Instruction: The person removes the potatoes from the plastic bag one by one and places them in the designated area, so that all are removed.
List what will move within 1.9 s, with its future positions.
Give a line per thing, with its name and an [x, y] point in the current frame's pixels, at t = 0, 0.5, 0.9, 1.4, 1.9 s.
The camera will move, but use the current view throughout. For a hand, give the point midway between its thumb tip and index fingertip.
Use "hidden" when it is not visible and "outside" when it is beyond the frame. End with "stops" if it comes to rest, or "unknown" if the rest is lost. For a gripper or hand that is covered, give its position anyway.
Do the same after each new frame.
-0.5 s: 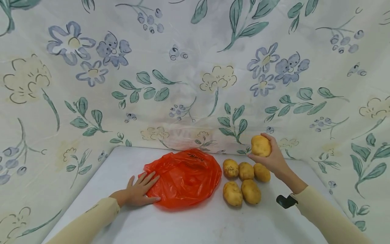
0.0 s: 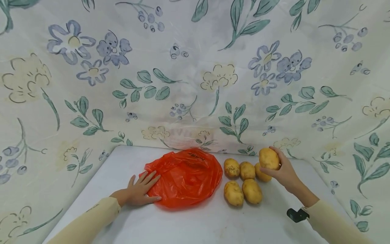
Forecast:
yellow potato: [269, 159] [272, 172] [272, 177] [273, 188] [273, 192]
right hand: [254, 155] [256, 169] [256, 174] [258, 184] [258, 189]

